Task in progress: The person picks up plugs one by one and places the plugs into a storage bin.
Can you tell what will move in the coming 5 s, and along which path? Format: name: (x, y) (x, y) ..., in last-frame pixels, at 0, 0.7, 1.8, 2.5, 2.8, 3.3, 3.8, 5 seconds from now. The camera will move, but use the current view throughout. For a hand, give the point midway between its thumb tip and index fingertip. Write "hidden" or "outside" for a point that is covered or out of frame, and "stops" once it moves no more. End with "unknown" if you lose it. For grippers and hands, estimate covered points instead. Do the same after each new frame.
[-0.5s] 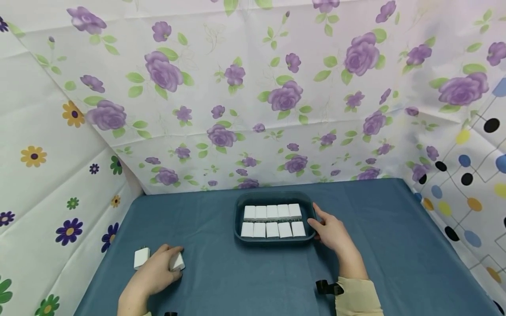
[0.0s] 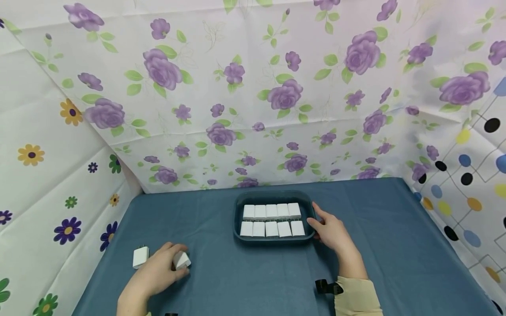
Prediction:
white plug: (182, 260) (196, 254) (236, 216) (251, 210) stops
left hand: (189, 258) (200, 250) (239, 215) (252, 207) (252, 207) (251, 207) (248, 206) (145, 250)

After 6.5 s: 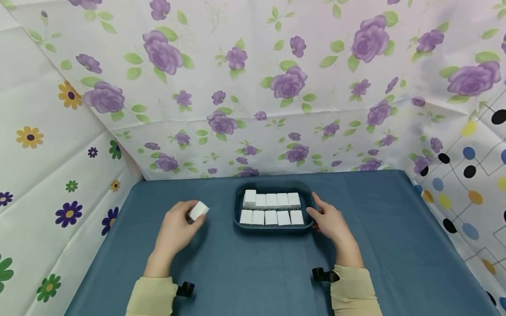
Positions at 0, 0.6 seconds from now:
white plug: (198, 211) (256, 201)
left hand: (201, 209) (256, 198)

